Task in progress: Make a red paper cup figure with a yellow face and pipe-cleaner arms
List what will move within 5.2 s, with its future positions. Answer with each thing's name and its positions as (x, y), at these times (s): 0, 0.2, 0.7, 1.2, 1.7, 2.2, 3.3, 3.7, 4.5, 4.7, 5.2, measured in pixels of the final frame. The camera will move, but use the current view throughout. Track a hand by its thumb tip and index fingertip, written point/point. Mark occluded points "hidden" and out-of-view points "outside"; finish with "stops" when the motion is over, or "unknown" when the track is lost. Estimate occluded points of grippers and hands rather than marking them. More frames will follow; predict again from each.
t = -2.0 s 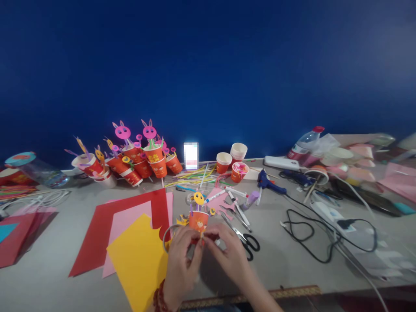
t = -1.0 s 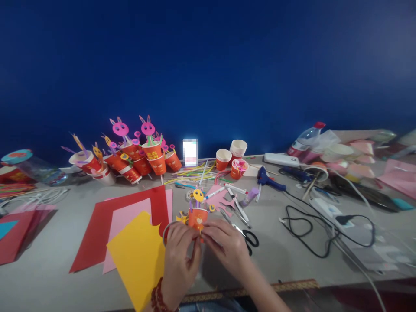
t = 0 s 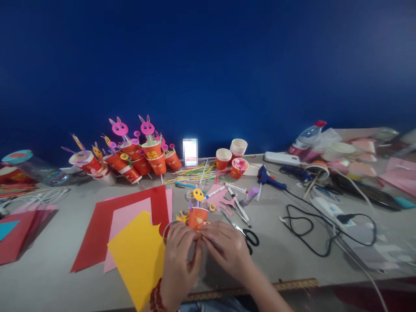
small yellow paper paw circle: hidden hidden hidden hidden hidden hidden (202, 240) (203, 243) (201, 236) (204, 231) (221, 218)
left hand: (196, 240)/(202, 244) (195, 240)/(202, 242) (196, 240)/(202, 244) (197, 238)/(203, 241) (198, 238)/(205, 240) (197, 239)/(199, 244) (196, 236)/(197, 240) (201, 242)/(199, 245) (199, 238)/(197, 238) (200, 236)/(199, 230) (202, 221)/(189, 202)
right hand: (208, 237)/(198, 236) (207, 237)/(198, 237) (208, 238)/(198, 236) (209, 236)/(201, 236) (208, 237)/(204, 240) (210, 236)/(207, 242) (206, 235)/(210, 241) (204, 236)/(208, 241) (205, 235)/(208, 241) (209, 231)/(211, 239) (226, 220)/(225, 224)

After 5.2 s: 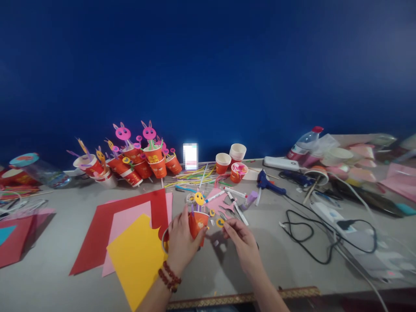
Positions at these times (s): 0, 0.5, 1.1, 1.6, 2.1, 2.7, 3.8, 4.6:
red paper cup figure with yellow face: (198, 225) (195, 226) (196, 242) (199, 248) (200, 251) (201, 253) stops
small yellow paper paw circle: (220, 222) (230, 220) (206, 243) (192, 216) (189, 213) (187, 214) stops
left hand: (202, 225)/(189, 206) (193, 225)/(183, 208) (197, 233)/(189, 212) (200, 237)/(186, 214) (200, 237)/(193, 216) (199, 237)/(193, 216) (199, 239)/(192, 216) (199, 242)/(192, 218)
right hand: (225, 223)/(224, 228) (233, 223)/(232, 225) (213, 241)/(214, 246) (194, 211)/(199, 215) (190, 209)/(195, 212) (189, 210)/(195, 214) (189, 214)/(193, 214) (188, 221)/(190, 211)

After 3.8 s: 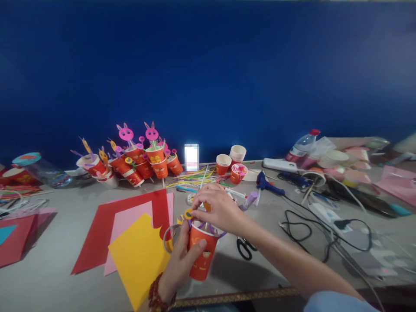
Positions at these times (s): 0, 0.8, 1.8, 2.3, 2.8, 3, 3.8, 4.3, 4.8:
small yellow paper paw circle: (188, 214) (190, 215) (191, 218) (190, 223) stops
left hand: (200, 237)/(193, 215) (201, 240)/(193, 217) (204, 243)/(197, 217) (204, 245)/(194, 217) (206, 250)/(196, 219) (206, 250)/(198, 220) (207, 251)/(204, 226) (206, 252)/(202, 227) (205, 257)/(202, 227)
right hand: (191, 213)/(195, 213) (190, 219)/(193, 209) (194, 216)/(195, 217) (195, 220)/(194, 224) (196, 223)/(195, 227) (196, 223)/(194, 227) (193, 224)/(193, 224) (192, 226)/(195, 224) (191, 228)/(195, 224)

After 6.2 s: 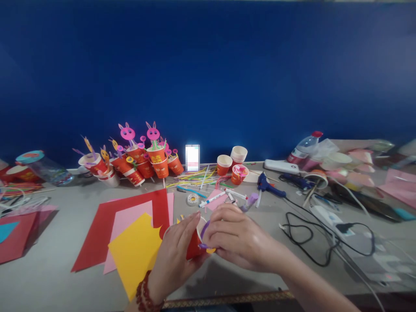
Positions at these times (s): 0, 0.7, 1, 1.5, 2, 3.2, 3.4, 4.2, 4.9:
red paper cup figure with yellow face: (194, 241) (195, 241) (196, 244) (192, 247) (191, 249) (187, 247) (189, 245) (194, 240) (193, 240)
small yellow paper paw circle: hidden hidden hidden (176, 225) (172, 227) (168, 222) (168, 223) (173, 222) (172, 222)
left hand: (204, 250)/(199, 217) (206, 251)/(200, 218) (207, 253)/(198, 219) (194, 247)/(186, 218) (190, 250)/(184, 219) (186, 242)/(181, 220) unknown
right hand: (213, 244)/(208, 250) (209, 247)/(207, 252) (207, 246)/(202, 242) (224, 226)/(222, 220) (217, 225)/(217, 230) (202, 236)/(207, 212) (186, 259)/(191, 225) (189, 256)/(196, 224) (189, 257)/(196, 225)

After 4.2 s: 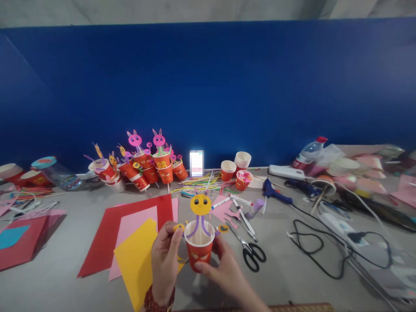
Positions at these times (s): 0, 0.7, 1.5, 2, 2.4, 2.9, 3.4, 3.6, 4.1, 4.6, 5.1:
red paper cup figure with yellow face: (200, 247) (199, 247) (199, 242) (191, 227) (192, 238) (214, 274) (216, 272) (216, 273) (215, 272) (193, 239) (189, 225)
small yellow paper paw circle: (179, 228) (177, 228) (182, 216) (172, 215) (169, 223) (186, 288) (195, 286) (195, 287) (195, 286) (167, 218) (167, 217)
left hand: (180, 228)/(180, 231) (181, 229)/(180, 229) (197, 237)/(196, 224) (183, 218)/(193, 216) (190, 241)/(187, 226) (206, 304)/(204, 244) (211, 303)/(209, 243) (212, 300)/(212, 244) (210, 296)/(211, 242) (185, 237)/(193, 227) (181, 219)/(193, 216)
right hand: (195, 264)/(201, 231) (195, 264)/(201, 231) (201, 254)/(200, 226) (201, 249)/(199, 256) (213, 238)/(214, 248) (236, 264)/(219, 249) (223, 269)/(215, 258) (225, 263)/(217, 263) (223, 259)/(214, 263) (234, 212)/(222, 216) (203, 247)/(201, 248)

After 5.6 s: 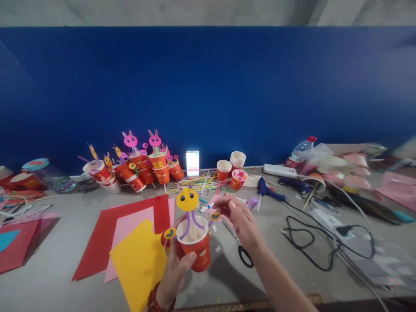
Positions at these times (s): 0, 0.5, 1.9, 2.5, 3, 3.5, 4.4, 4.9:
red paper cup figure with yellow face: (195, 246) (201, 257) hidden (180, 229) (154, 228) (155, 222) (156, 214) (151, 213)
small yellow paper paw circle: (169, 233) (182, 231) hidden (158, 221) (129, 224) (131, 216) (134, 205) (129, 205)
left hand: (193, 248)/(186, 220) (198, 257)/(192, 224) unknown
right hand: (229, 201)/(217, 204) (200, 218)/(199, 213) (203, 249)/(201, 256) (192, 248)/(191, 255) (195, 240)/(196, 241) (205, 195)/(199, 194) (201, 184)/(199, 183) (181, 189)/(180, 184)

